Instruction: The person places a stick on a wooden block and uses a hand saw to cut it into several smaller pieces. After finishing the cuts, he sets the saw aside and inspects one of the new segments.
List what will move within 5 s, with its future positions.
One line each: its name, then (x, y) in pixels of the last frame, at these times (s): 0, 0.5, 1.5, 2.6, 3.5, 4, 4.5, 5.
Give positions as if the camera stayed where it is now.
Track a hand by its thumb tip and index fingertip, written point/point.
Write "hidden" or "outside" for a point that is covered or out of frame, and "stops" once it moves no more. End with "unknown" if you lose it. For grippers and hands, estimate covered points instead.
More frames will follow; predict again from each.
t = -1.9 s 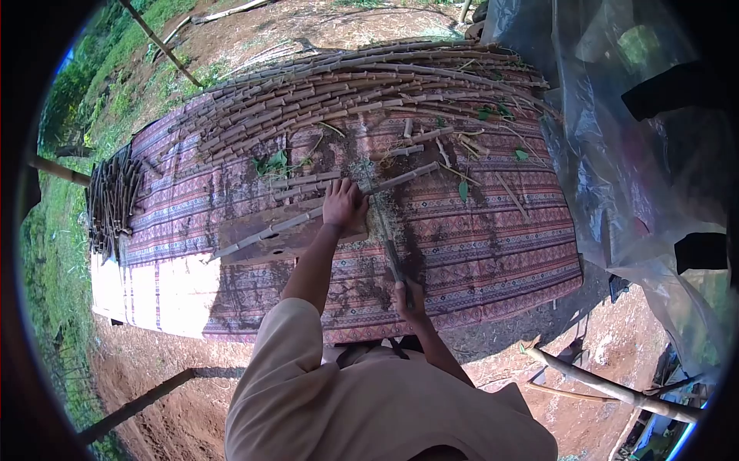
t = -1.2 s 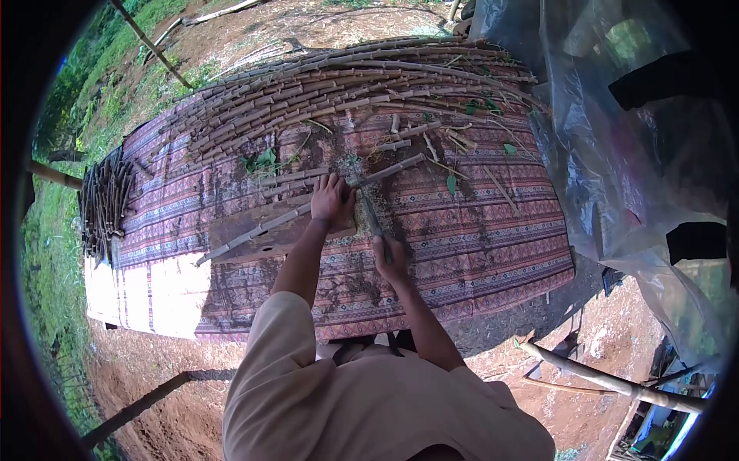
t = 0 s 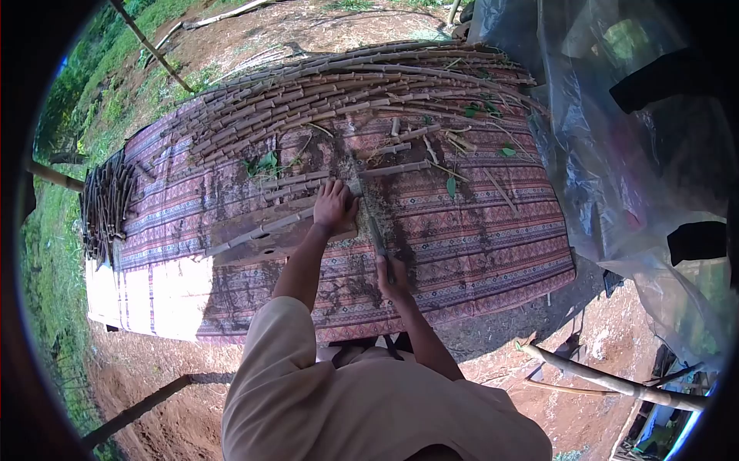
hand saw: (372, 225) (388, 226) (485, 198) stops
long knobby cassava stalk: (291, 219) (286, 220) (280, 221) stops
thin tan measuring stick: (500, 190) (500, 190) (500, 190) (504, 204) (491, 219) (414, 229) (333, 213) (328, 204)
left hand: (357, 200)/(346, 193) (356, 199)/(346, 193) (452, 221)/(450, 214) (492, 234)/(494, 217) (465, 223)/(459, 215) (382, 235)/(377, 232) (293, 223)/(293, 223) (289, 222)/(288, 219)
right hand: (380, 260)/(380, 265) (393, 259)/(392, 263) (492, 237)/(497, 237) (513, 220)/(516, 212) (518, 222)/(516, 219) (450, 222)/(448, 220) (369, 206)/(373, 198) (368, 198)/(371, 185)

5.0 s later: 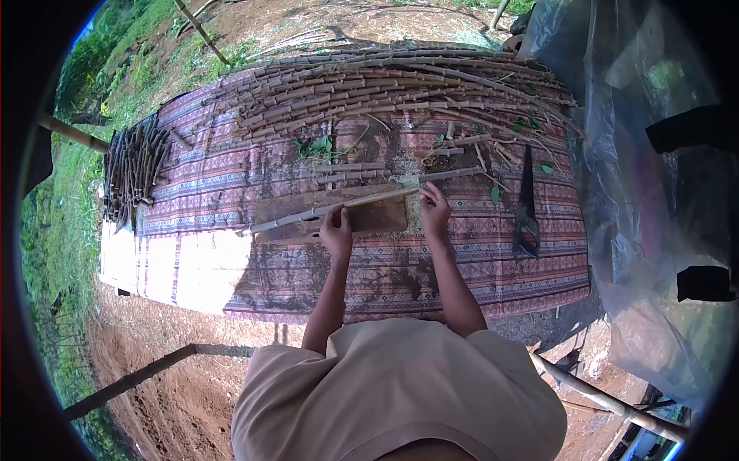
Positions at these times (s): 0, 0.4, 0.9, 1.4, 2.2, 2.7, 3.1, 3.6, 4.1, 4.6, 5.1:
long knobby cassava stalk: (326, 209) (324, 210) (321, 211) (321, 210) (327, 207) (350, 204) (351, 207) stops
thin tan measuring stick: (382, 196) (381, 197) (378, 196) (379, 199) (390, 201) (419, 206) stops
left hand: (344, 209)/(341, 206) (342, 210)/(342, 207) (340, 208)/(339, 205) (341, 209)/(340, 205) (349, 209)/(350, 200) (378, 209)/(381, 198) stops
right hand: (422, 196)/(426, 184) (420, 196)/(423, 185) (414, 187)/(419, 184) (414, 190)/(418, 188) (428, 194)/(431, 192) (455, 203)/(459, 201) stops

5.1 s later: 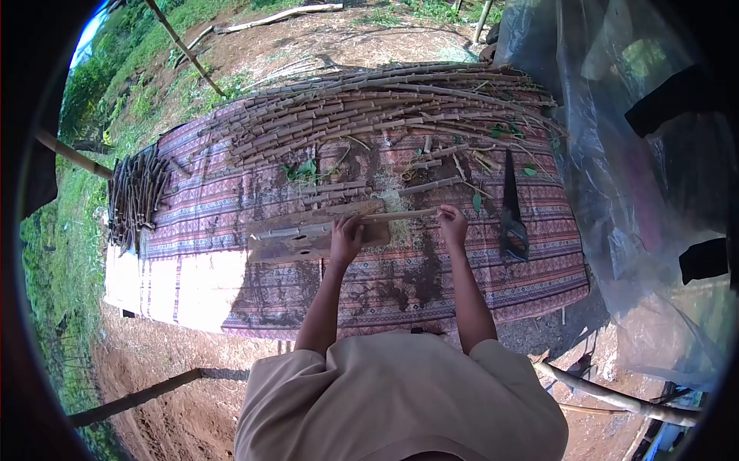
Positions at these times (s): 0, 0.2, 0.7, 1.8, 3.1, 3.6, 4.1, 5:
hand saw: (512, 212) (512, 212) (512, 212) (512, 212) (517, 207) (533, 224) (487, 225) (410, 211)
long knobby cassava stalk: (336, 226) (335, 225) (331, 223) (354, 220) (354, 220) (354, 220) (354, 220) (335, 221)
thin tan measuring stick: (400, 214) (398, 215) (390, 209) (490, 234) (497, 184) stops
left hand: (360, 227)/(361, 217) (359, 227)/(359, 216) (353, 228)/(353, 217) (475, 235)/(473, 224) (488, 250)/(489, 242) (494, 243)/(496, 235) (433, 254)/(433, 252) (358, 226)/(355, 216)
right hand: (438, 211)/(441, 207) (436, 212)/(440, 204) (424, 216)/(422, 204) (514, 247)/(518, 240) (516, 251)/(524, 240) (538, 243)/(541, 246) (496, 249)/(497, 250) (423, 248)/(420, 249)

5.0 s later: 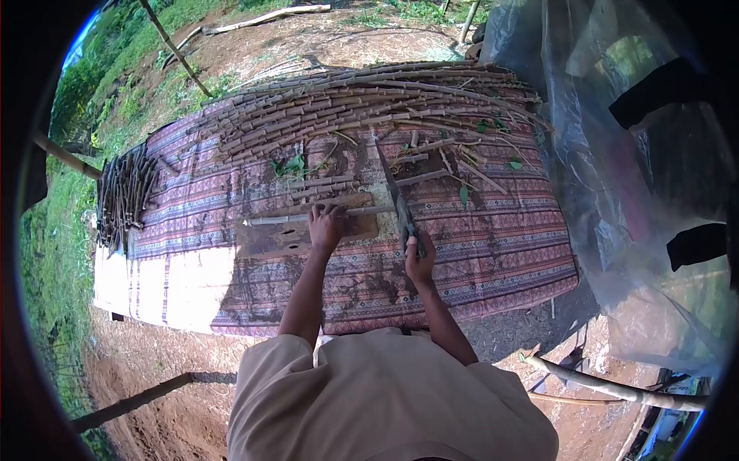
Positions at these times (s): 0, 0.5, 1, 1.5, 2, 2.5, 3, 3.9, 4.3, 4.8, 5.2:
hand saw: (398, 203) (401, 202) (393, 204) (390, 206) (389, 205) (390, 209) (389, 217) (389, 210) (391, 216) (389, 210) (388, 207)
long knobby cassava stalk: (323, 214) (352, 222) (360, 215) (358, 218) (359, 217) (359, 215) stops
left hand: (346, 219)/(343, 210) (375, 218)/(370, 210) (380, 216)/(376, 210) (380, 217)/(375, 210) (381, 214)/(377, 209) (381, 213)/(376, 208) (375, 212)/(370, 206) stops
right hand: (412, 238)/(409, 239) (416, 239)/(413, 240) (410, 241)/(408, 242) (408, 245)/(407, 246) (406, 246)/(402, 253) (407, 250)/(402, 262) (404, 255)/(401, 261) (399, 253)/(398, 263) (404, 258)/(401, 268) (400, 251)/(396, 262) (397, 247)/(396, 255)

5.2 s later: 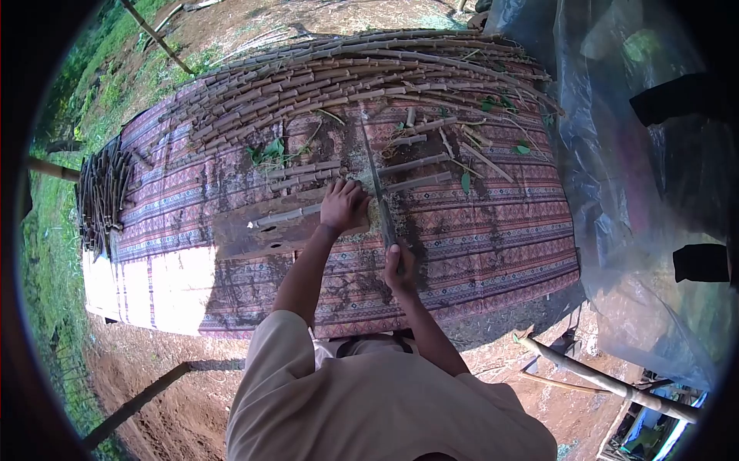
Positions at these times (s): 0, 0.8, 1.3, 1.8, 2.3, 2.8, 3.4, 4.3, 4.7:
hand saw: (381, 201) (381, 204) (379, 194) (383, 202) (385, 218) (388, 227) (383, 195) stops
right hand: (391, 247)/(389, 254) (396, 253)/(390, 261) (396, 239)/(392, 250) (397, 248)/(392, 259) (399, 265)/(394, 274) (401, 271)/(395, 278) (398, 236)/(393, 249) (397, 231)/(391, 239) (398, 235)/(392, 241)

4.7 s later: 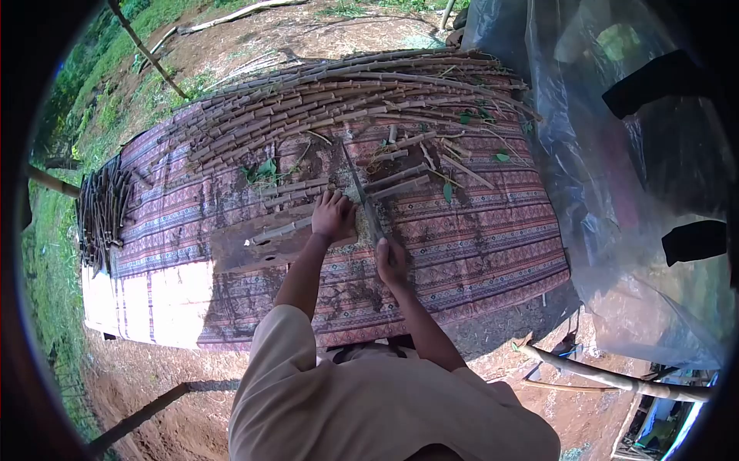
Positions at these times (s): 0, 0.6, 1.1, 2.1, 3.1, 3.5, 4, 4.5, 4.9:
hand saw: (366, 205) (370, 226) (374, 235) (373, 226) (368, 214) (374, 233) (369, 217) (372, 227) (371, 220)
long knobby cassava stalk: (335, 213) (335, 212) (335, 212) (335, 212) (336, 211) (334, 211) (308, 222) (301, 222) (301, 223)
right hand: (384, 243)/(379, 249) (384, 271)/(377, 274) (392, 281)/(388, 293) (390, 271)/(384, 280) (386, 251)/(384, 260) (390, 277)/(386, 285) (387, 257)/(385, 268) (384, 265)/(378, 271) (386, 258)/(382, 270)

